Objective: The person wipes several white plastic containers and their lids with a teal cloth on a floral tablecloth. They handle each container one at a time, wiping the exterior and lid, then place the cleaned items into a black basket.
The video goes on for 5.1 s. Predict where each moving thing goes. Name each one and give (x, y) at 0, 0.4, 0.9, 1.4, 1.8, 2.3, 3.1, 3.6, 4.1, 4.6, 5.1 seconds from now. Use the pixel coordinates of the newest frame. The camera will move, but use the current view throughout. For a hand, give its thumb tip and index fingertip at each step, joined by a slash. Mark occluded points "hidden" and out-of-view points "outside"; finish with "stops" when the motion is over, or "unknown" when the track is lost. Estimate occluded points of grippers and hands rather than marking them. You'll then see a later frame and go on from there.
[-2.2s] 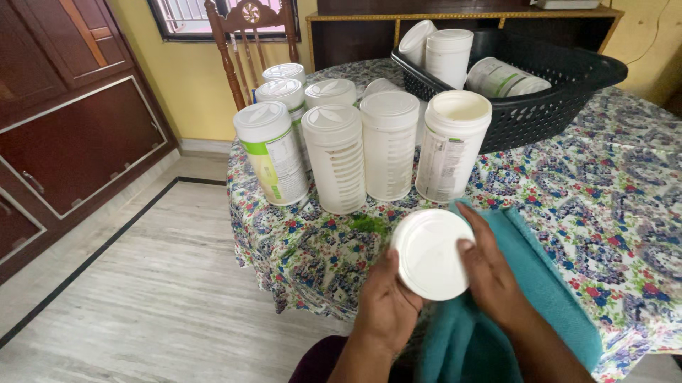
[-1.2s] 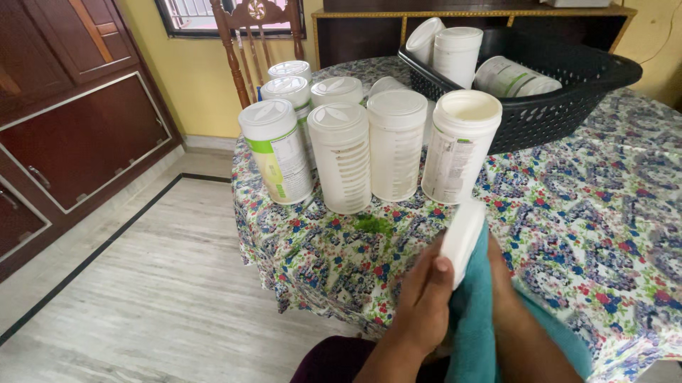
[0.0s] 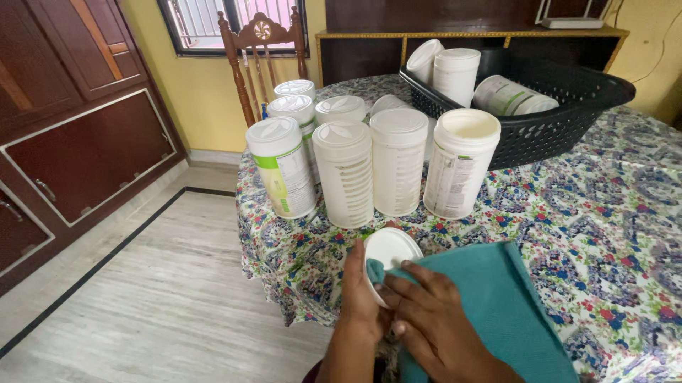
white round plastic lid: (391, 255) (404, 278) (358, 247) (366, 250) (351, 248) (341, 250) stops
teal cloth: (490, 303) (495, 313) (609, 316) (600, 257) (598, 253) (634, 262) (634, 262) (651, 273) (626, 277) (527, 326) (514, 338)
open white container with worn label: (460, 164) (460, 164) (460, 164) (460, 164) (460, 164) (460, 164) (473, 147) (478, 183) (399, 233) (354, 236) (376, 246)
left hand: (358, 240)/(401, 234) (391, 255)/(402, 231) (361, 243)/(335, 216) (383, 268)/(347, 236) (372, 265)/(336, 233) (426, 252)/(414, 227) (492, 185)/(437, 161) (486, 189)/(455, 178) (346, 236)/(390, 225) (322, 243)/(356, 229) (346, 245)/(376, 236)
right hand: (399, 311)/(389, 283) (426, 284)/(417, 260) (576, 249)/(565, 235) (535, 227)/(523, 211) (508, 242)/(508, 220) (513, 244)/(515, 218) (521, 238)/(520, 225) (516, 239)/(525, 227) (538, 231)/(544, 230) (467, 274)/(469, 261) (432, 301)/(436, 294)

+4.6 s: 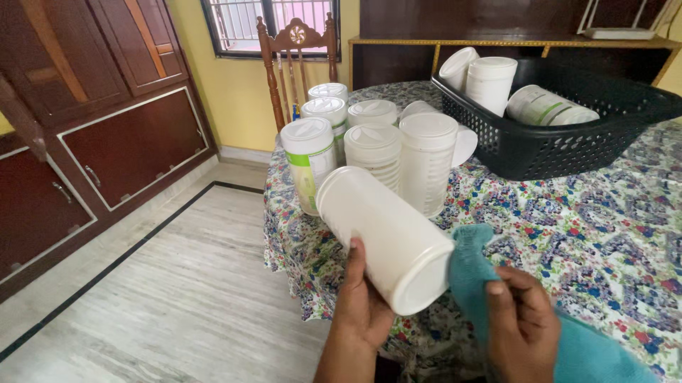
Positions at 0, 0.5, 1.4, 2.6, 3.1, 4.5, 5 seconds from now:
teal cloth: (559, 335) (546, 346) (510, 345) (579, 357) (568, 341) (577, 364) (571, 365)
open white container with worn label: (384, 237) (404, 248) (432, 253) (538, 278) (500, 261) (531, 279) (527, 278)
left hand: (352, 241)/(384, 231) (375, 246)/(403, 239) (409, 250)/(416, 242) (414, 264)/(463, 274) (430, 277)/(414, 245) (439, 269)/(428, 239) (436, 265)/(427, 245)
right hand: (494, 282)/(497, 269) (457, 307)/(461, 300) (493, 304)/(496, 297) (679, 254)/(659, 255) (618, 255)/(584, 272) (681, 287)/(641, 315) (665, 296)/(628, 312)

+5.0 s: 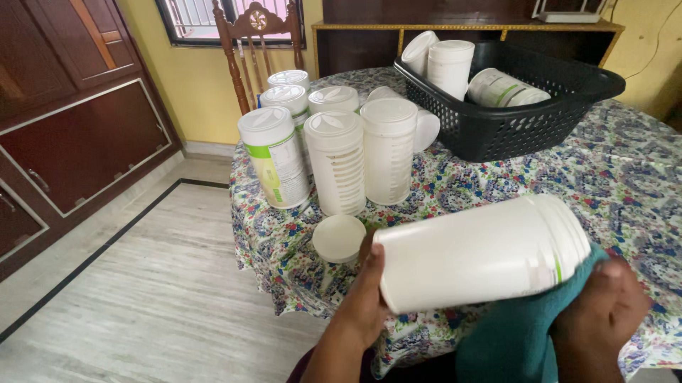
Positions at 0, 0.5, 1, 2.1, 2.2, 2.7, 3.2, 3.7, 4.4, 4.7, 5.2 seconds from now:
teal cloth: (517, 335) (511, 340) (519, 335) (539, 333) (560, 339) (520, 320) (455, 279) (492, 306) (490, 313) (455, 298) (441, 265)
open white container with worn label: (480, 255) (476, 258) (472, 254) (482, 261) (498, 287) (411, 253) (425, 267) (438, 273) (440, 246) (420, 252) (409, 248)
left hand: (390, 249)/(386, 230) (387, 252)/(381, 231) (372, 242)/(384, 228) (418, 301)/(385, 220) (404, 282)/(404, 228) (417, 249)/(376, 219) (428, 263)/(392, 229) (407, 258)/(406, 232) (393, 243)/(388, 218) (416, 251)/(399, 230) (403, 252)/(378, 223)
right hand: (600, 263)/(570, 281) (599, 265)/(566, 290) (599, 261)/(577, 287) (599, 231)/(568, 247) (620, 229)/(584, 242) (433, 289)/(436, 245) (444, 270)/(448, 228) (488, 261)/(472, 246) (473, 260)/(475, 217) (452, 268)/(460, 228) (437, 268)/(448, 229)

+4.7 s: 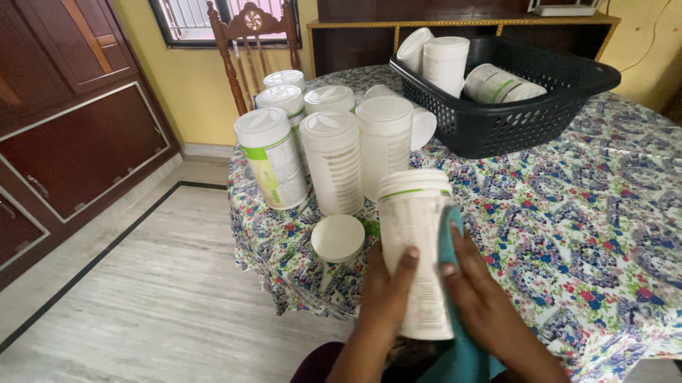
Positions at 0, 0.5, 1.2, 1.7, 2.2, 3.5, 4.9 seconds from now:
teal cloth: (454, 298) (439, 265) (462, 228) (486, 295) (506, 289) (475, 254) (564, 286)
open white container with worn label: (418, 253) (407, 249) (433, 263) (446, 264) (459, 263) (448, 275) (484, 295)
left hand: (413, 252)/(397, 231) (400, 254)/(376, 225) (416, 261)/(398, 225) (419, 263)/(399, 225) (432, 268)/(406, 223) (435, 279)/(405, 233) (465, 354)/(437, 232)
right hand: (450, 268)/(457, 228) (435, 269)/(446, 229) (449, 243)/(453, 204) (481, 252)/(487, 215) (508, 243)/(504, 206) (470, 258)/(470, 214) (590, 261)/(552, 225)

